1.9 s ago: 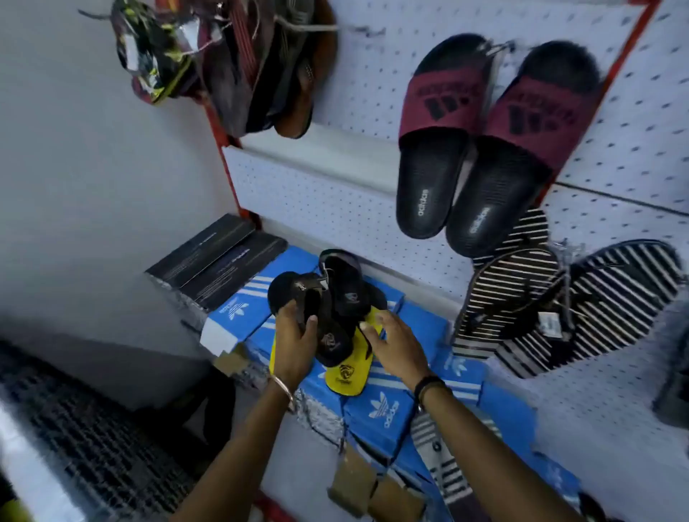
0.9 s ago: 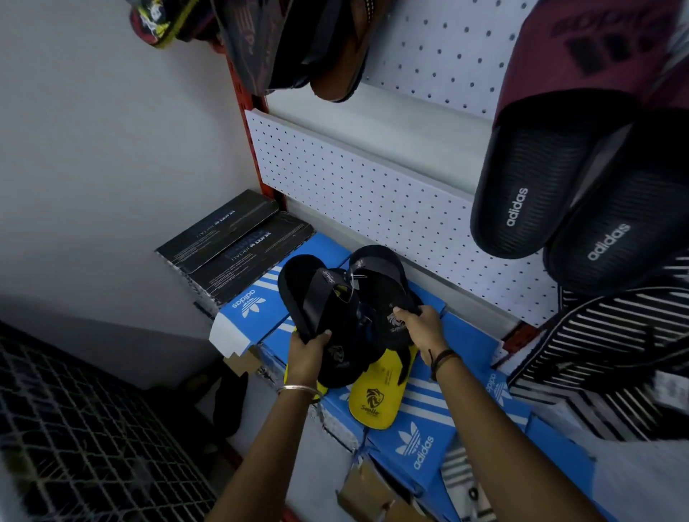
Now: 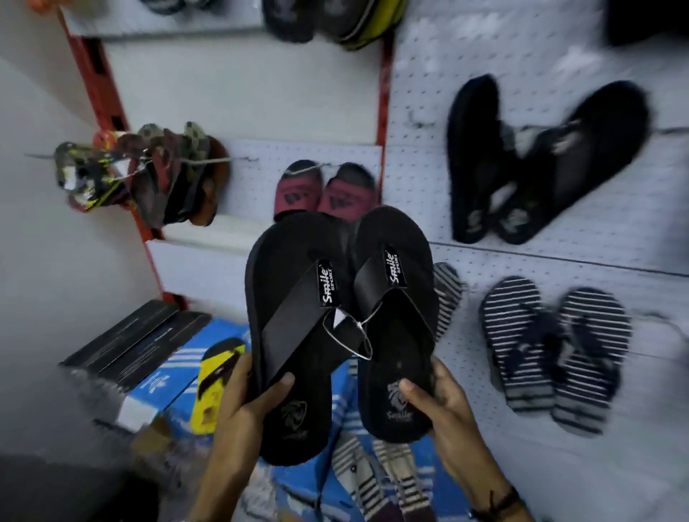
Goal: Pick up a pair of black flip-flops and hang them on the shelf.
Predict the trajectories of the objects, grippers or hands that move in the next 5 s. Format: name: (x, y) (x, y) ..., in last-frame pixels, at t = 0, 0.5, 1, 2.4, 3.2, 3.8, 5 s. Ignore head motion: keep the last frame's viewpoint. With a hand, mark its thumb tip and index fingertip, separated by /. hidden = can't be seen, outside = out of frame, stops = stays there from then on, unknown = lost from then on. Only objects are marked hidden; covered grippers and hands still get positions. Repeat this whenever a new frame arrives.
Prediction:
pair of black flip-flops: (342, 328) (543, 215) (581, 104) (533, 169) (526, 175) (537, 175) (524, 189)
left hand: (300, 384)/(291, 352) (403, 260)/(404, 234) (454, 131)/(450, 113) (475, 198)/(439, 178) (480, 224)/(445, 211) (498, 217)/(464, 204) (352, 324)/(341, 317)
right hand: (395, 389)/(398, 352) (637, 309)/(666, 274) (658, 209)/(680, 186) (550, 239)/(584, 229) (559, 227)/(573, 218) (549, 234)/(555, 228) (438, 333)/(446, 319)

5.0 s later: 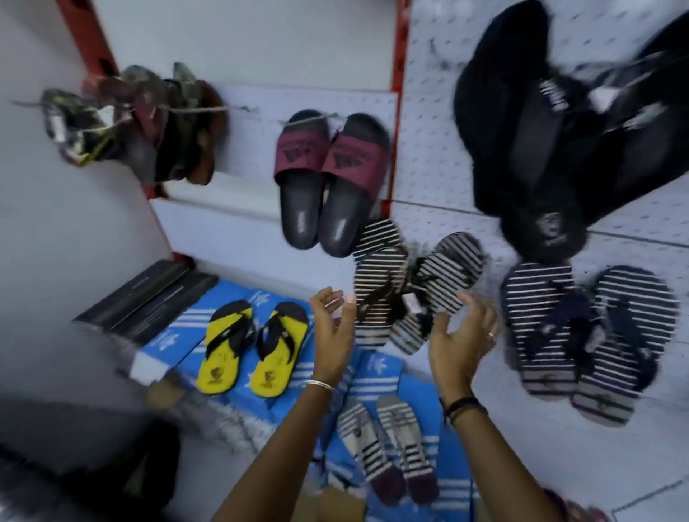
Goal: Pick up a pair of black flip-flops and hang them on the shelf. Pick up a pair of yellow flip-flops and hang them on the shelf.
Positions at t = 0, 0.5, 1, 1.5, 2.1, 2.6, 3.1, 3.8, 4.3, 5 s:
pair of yellow flip-flops: (253, 348) (244, 338) (247, 341) (277, 368) outside outside outside outside outside outside
left hand: (349, 300)/(338, 292) (232, 350)/(211, 350) (229, 360)/(210, 371) (224, 410)/(216, 398) outside outside outside outside outside outside
right hand: (442, 312)/(453, 298) (271, 359)/(289, 354) (273, 365)/(278, 371) (333, 415)/(338, 394) outside outside outside outside outside outside

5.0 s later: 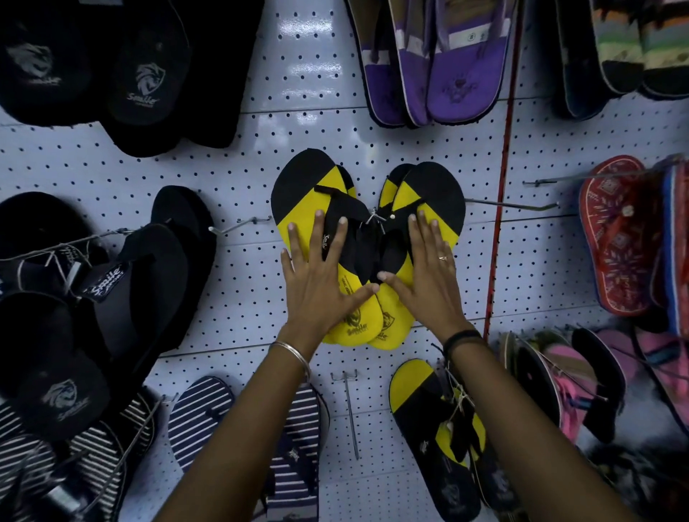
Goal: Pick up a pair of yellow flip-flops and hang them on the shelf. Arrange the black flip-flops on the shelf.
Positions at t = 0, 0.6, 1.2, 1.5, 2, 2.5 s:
pair of black flip-flops: (75, 323) (75, 323) (75, 323) (90, 304) (128, 282) (150, 274)
pair of yellow flip-flops: (368, 248) (368, 237) (383, 249) stops
left hand: (380, 282)/(339, 220) (373, 281)/(339, 227) (214, 368)/(198, 338) (30, 356)/outside (9, 347)/(6, 278) (92, 341)/(46, 271)
right hand: (380, 269)/(415, 217) (391, 281)/(407, 224) (238, 342)/(237, 298) (69, 360)/(113, 298) (159, 322)/(119, 262) (141, 323)/(146, 259)

